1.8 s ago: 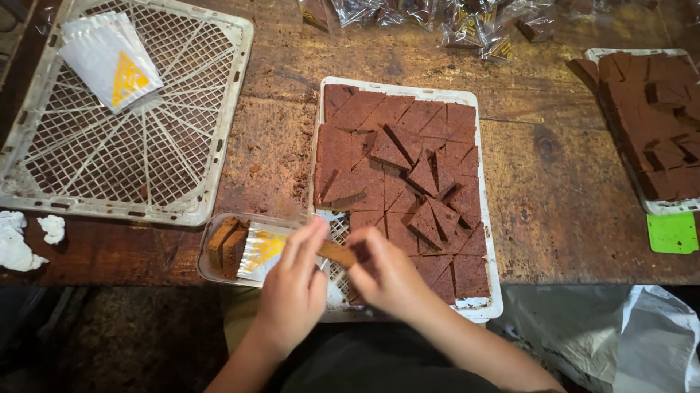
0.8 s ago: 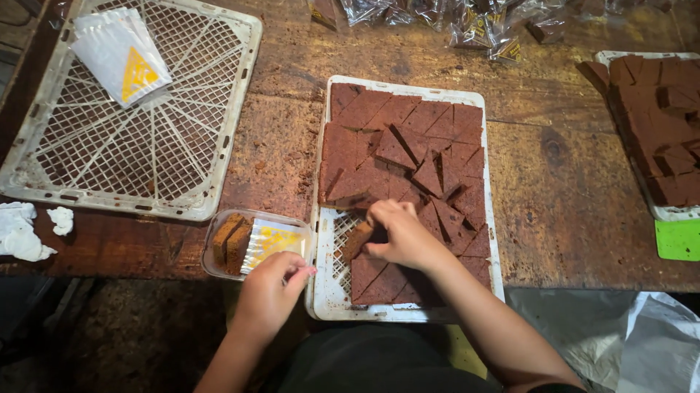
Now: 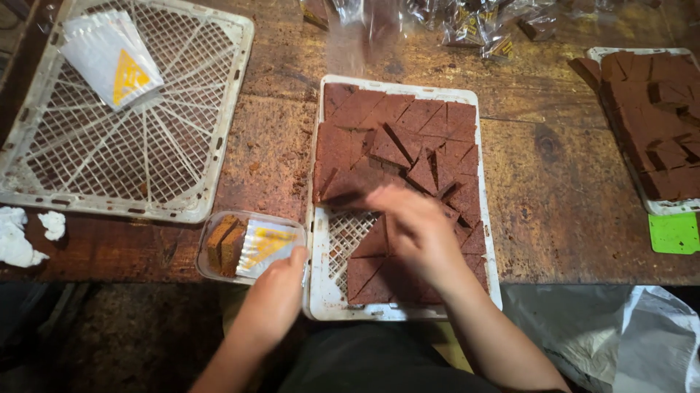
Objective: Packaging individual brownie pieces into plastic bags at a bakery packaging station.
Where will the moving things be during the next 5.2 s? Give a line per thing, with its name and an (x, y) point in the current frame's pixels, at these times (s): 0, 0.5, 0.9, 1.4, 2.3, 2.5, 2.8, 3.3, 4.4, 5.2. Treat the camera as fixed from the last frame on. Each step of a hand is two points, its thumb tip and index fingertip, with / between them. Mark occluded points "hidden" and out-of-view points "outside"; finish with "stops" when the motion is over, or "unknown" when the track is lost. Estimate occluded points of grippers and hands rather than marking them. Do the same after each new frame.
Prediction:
triangular brownie piece: (372, 241) (347, 226) (366, 252) hidden hidden hidden hidden hidden hidden hidden
triangular brownie piece: (377, 289) (377, 289) (377, 289) (377, 289) (366, 289) (384, 232) (365, 253) hidden hidden hidden
triangular brownie piece: (446, 215) (446, 215) (446, 215) (446, 215) (446, 215) (446, 215) (446, 215) (445, 212) (448, 163) hidden
clear bag with yellow label: (270, 246) (276, 242) (364, 245) hidden hidden hidden hidden hidden hidden hidden
clear bag with yellow label: hidden hidden hidden hidden (272, 241) (279, 237) (313, 232) hidden hidden hidden
clear bag with yellow label: hidden hidden hidden hidden hidden hidden (273, 247) (277, 240) (427, 180) hidden
left hand: (291, 278)/(303, 261) (295, 268)/(304, 243) (321, 270)/(336, 255) (293, 265)/(302, 253) (300, 264)/(304, 257) (303, 259)/(306, 251) (333, 276)/(355, 244) (301, 274)/(297, 274) (319, 260)/(318, 247) (317, 271)/(335, 238)
right hand: (409, 234)/(369, 203) (357, 238)/(349, 220) (385, 243)/(354, 206) (363, 281)/(358, 272) (386, 294)/(367, 287) (381, 256)/(379, 227) (358, 268)/(353, 252) (447, 220)/(446, 195) (464, 227)/(450, 199) (386, 251)/(379, 236)

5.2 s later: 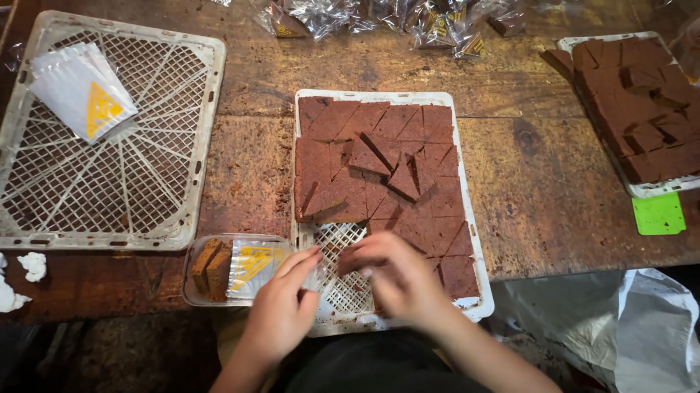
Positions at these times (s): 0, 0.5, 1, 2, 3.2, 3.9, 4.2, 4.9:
triangular brownie piece: (357, 259) (338, 287) hidden hidden hidden hidden hidden hidden
triangular brownie piece: (413, 226) (413, 226) (413, 226) (383, 238) hidden hidden hidden hidden
triangular brownie piece: hidden hidden hidden hidden (385, 285) (385, 285) (387, 279) (353, 257)
clear bag with yellow label: (268, 262) (279, 232) hidden hidden hidden hidden hidden hidden
clear bag with yellow label: hidden hidden hidden hidden (259, 263) (347, 248) stops
clear bag with yellow label: hidden hidden hidden hidden hidden (258, 266) (260, 261) (346, 248)
left hand: (303, 290)/(319, 256) (326, 294)/(344, 260) (311, 277)/(307, 248) (299, 262)/(317, 230) (281, 282)/(294, 260) (288, 292)/(290, 285) (278, 286)/(281, 281) (357, 315)/(390, 288)
right hand: (367, 267)/(359, 252) (350, 292)/(349, 283) (479, 217)/(496, 184) (390, 252)/(384, 232) (403, 223)/(401, 212) (425, 232)/(400, 198) (405, 266)/(383, 254) (380, 279)/(369, 238)

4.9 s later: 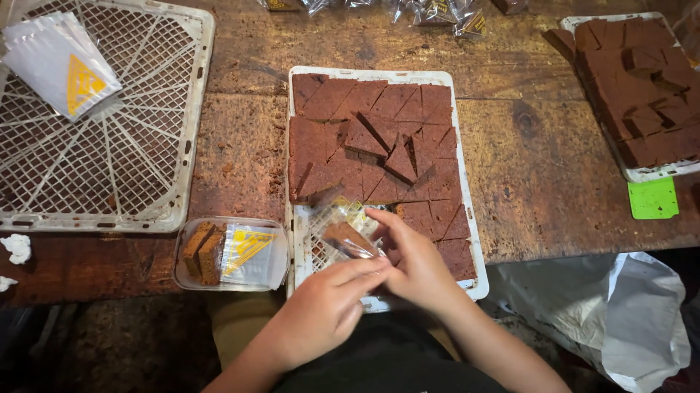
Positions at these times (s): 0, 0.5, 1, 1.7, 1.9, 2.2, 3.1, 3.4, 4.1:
triangular brownie piece: hidden (383, 269) (385, 248) hidden hidden hidden hidden hidden hidden
triangular brownie piece: (318, 182) (318, 182) (318, 182) (318, 182) (314, 194) (303, 257) hidden hidden hidden
triangular brownie piece: hidden hidden hidden hidden hidden hidden (377, 244) (324, 265) hidden
clear bag with yellow label: (248, 253) (248, 253) (248, 253) (248, 249) (246, 246) (263, 240) hidden hidden hidden
clear bag with yellow label: hidden hidden hidden hidden hidden (237, 255) (252, 248) (286, 230) hidden
left hand: (352, 296)/(386, 269) (365, 252)/(353, 236) (342, 256)/(366, 226) (282, 271)/(279, 275) (268, 280)/(277, 272) (281, 271)/(292, 230) (281, 268)/(283, 266) (307, 274)/(327, 238) (278, 275)/(283, 268)
right hand: (376, 260)/(364, 219) (403, 247)/(396, 223) (407, 264)/(391, 246) (348, 176)/(345, 158) (331, 202)/(334, 196) (335, 269)/(310, 254) (369, 262)/(375, 240) (336, 274)/(328, 256) (444, 231)/(455, 239)

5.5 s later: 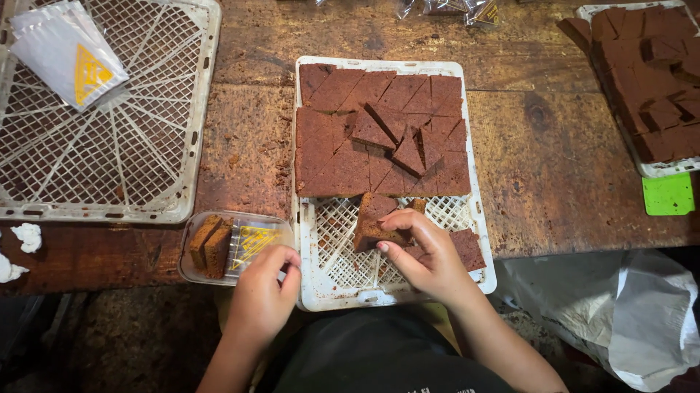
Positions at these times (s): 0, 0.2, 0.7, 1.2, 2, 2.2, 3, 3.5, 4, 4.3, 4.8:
triangular brownie piece: (378, 233) (370, 247) (352, 259) (390, 252) (376, 231) (410, 234) hidden hidden hidden hidden hidden
triangular brownie piece: (417, 206) (417, 206) (417, 206) (417, 206) (417, 206) (419, 206) (427, 207) (420, 203) (330, 237) (389, 158) hidden
clear bag with yellow label: (260, 242) (290, 239) (311, 212) (324, 228) (373, 232) (413, 233) hidden hidden hidden hidden hidden
clear bag with yellow label: hidden hidden hidden hidden (341, 266) (320, 227) (268, 236) (257, 238) (315, 228) (386, 159) hidden
left hand: (293, 271)/(299, 266) (305, 277)/(321, 255) (319, 262)/(332, 240) (348, 270)/(360, 250) (371, 294)/(394, 263) (336, 282)/(358, 254) (289, 253)/(276, 218) (273, 263)/(270, 263) (334, 278)/(357, 248) (294, 266)/(299, 246) (272, 266)/(274, 256)
right hand: (384, 244)/(385, 229) (385, 260)/(383, 242) (386, 269)/(369, 260) (419, 268)/(409, 257) (395, 245)/(385, 224) (426, 228)/(412, 213) (425, 217)/(436, 195) (420, 215)/(430, 195) (361, 266)/(356, 247) (418, 224)/(420, 186) (390, 226)/(388, 215)

